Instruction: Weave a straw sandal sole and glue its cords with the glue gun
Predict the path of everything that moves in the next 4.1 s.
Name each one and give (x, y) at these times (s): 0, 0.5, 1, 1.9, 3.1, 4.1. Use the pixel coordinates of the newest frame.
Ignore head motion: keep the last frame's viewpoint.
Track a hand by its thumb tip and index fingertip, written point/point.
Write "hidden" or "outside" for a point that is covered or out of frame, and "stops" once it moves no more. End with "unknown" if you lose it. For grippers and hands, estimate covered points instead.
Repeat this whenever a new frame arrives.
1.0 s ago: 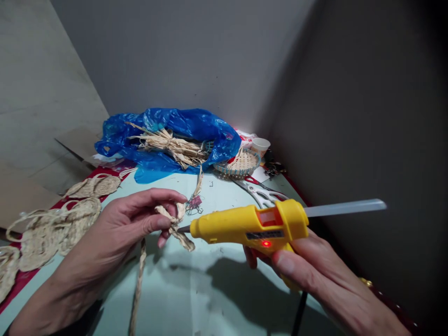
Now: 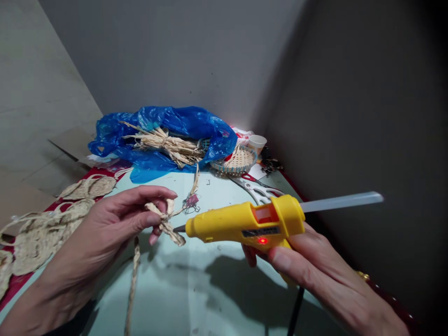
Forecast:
yellow hot glue gun: (253, 225) (255, 226) (257, 226) (255, 228) (236, 222) (236, 222)
small braided straw sole with trailing cord: (167, 223) (165, 222) (162, 221) (159, 220) (198, 245) (200, 239)
left hand: (169, 212)/(170, 197) (170, 208)/(170, 194) (165, 207)/(165, 194) (163, 207)/(164, 192) (200, 230)/(199, 236) (201, 224)/(200, 230)
right hand: (263, 243)/(243, 255) (263, 245)/(245, 259) (267, 247)/(251, 263) (270, 248)/(260, 266) (215, 239)/(197, 224) (224, 242)/(220, 253)

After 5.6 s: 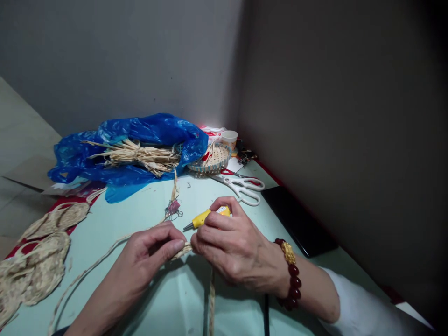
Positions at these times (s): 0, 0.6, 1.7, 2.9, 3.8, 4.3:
small braided straw sole with trailing cord: (184, 250) (191, 237) (194, 243) hidden (141, 221) (156, 233)
left hand: (187, 237)/(182, 256) (192, 241)/(197, 239) (194, 241)/(192, 253) unknown
right hand: (199, 238)/(201, 252) (207, 232)/(201, 236) (200, 237)/(188, 234) (111, 156)/(119, 149) (156, 194)/(161, 208) (160, 203)/(169, 208)

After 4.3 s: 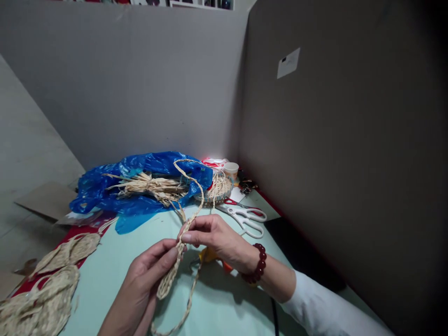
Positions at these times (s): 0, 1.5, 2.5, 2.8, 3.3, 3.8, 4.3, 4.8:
yellow hot glue gun: (214, 256) (226, 251) (257, 234) (237, 241) stops
small braided straw sole with trailing cord: (171, 269) (166, 268) (164, 252) (168, 254) (176, 257) stops
left hand: (186, 251)/(182, 242) (178, 250)/(171, 245) (171, 241)/(174, 252) (173, 243)/(178, 250) (179, 250)/(184, 261) stops
right hand: (178, 240)/(182, 244) (225, 257)/(238, 260) (258, 256)/(250, 263) (242, 251)/(231, 265) (248, 256)/(240, 277) (241, 251)/(240, 276) stops

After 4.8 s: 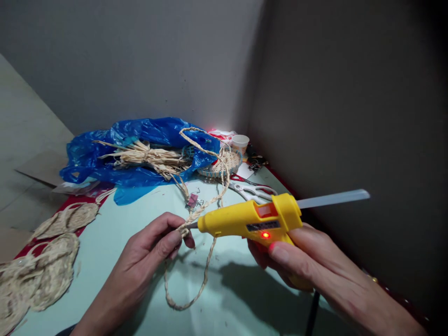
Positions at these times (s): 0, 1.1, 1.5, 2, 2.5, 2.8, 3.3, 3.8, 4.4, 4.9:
yellow hot glue gun: (257, 221) (257, 223) (254, 222) (253, 222) (253, 223) (252, 223) (251, 228) (248, 231) (246, 237) (246, 242)
small braided straw sole with trailing cord: (180, 236) (179, 235) (178, 242) (175, 249) (179, 254) (179, 255) (179, 255) (178, 254) (177, 254) (175, 254)
left hand: (182, 229)/(188, 238) (182, 226)/(184, 233) (185, 224)/(184, 224) (187, 226)/(183, 222) (187, 229)/(183, 224) (185, 229)/(184, 228) (187, 229)/(181, 227) stops
right hand: (262, 232)/(254, 256) (263, 234)/(260, 267) (261, 233)/(254, 260) (260, 234)/(256, 264) (259, 235)/(248, 258) (259, 235)/(246, 257) (257, 242)/(241, 253) (255, 246)/(239, 254) (256, 253)/(240, 257) (255, 260)/(238, 259)

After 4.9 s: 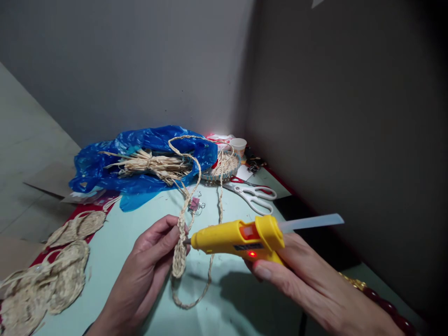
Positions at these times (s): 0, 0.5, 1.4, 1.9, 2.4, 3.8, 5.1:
yellow hot glue gun: (244, 240) (243, 228) (242, 239) (241, 245) (243, 234) hidden (254, 229)
small braided straw sole with trailing cord: (179, 254) (180, 258) (180, 254) (178, 252) (182, 255) (183, 235) (170, 235)
left hand: (188, 226)/(185, 225) (189, 234)/(183, 229) (186, 227)/(184, 225) (185, 226)/(183, 222) (189, 231)/(186, 228) (185, 235)/(187, 245) unknown
right hand: (252, 255)/(238, 256) (251, 243)/(246, 261) (253, 257)/(242, 263) (251, 263)/(246, 267) (256, 251)/(246, 261) (201, 208)/(186, 207) (201, 236)/(191, 228)

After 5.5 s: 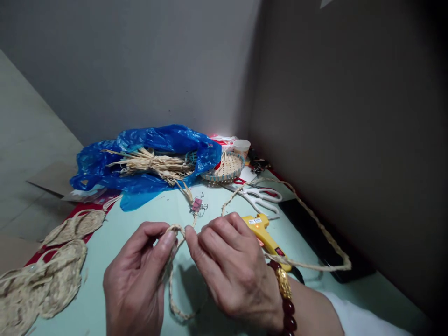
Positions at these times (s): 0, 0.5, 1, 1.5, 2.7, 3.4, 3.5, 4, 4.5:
small braided straw sole with trailing cord: (172, 241) (170, 258) (169, 261) (168, 258) (183, 230) (185, 227) (185, 226) (192, 222) (189, 224)
left hand: (176, 235)/(170, 233) (184, 228)/(172, 231) (182, 232)/(167, 238) (175, 231)/(165, 239) (180, 220)/(177, 231) (176, 216)/(179, 229) (174, 216)/(183, 220) (144, 215)/(141, 212) (164, 214)/(158, 237)
right hand: (196, 247)/(192, 254) (185, 254)/(184, 263) (180, 256)/(175, 239) (187, 269)/(171, 253) (208, 250)/(191, 240) (210, 240)/(192, 239) (211, 238)/(192, 237) (217, 236)/(199, 233) (216, 238)/(195, 232)

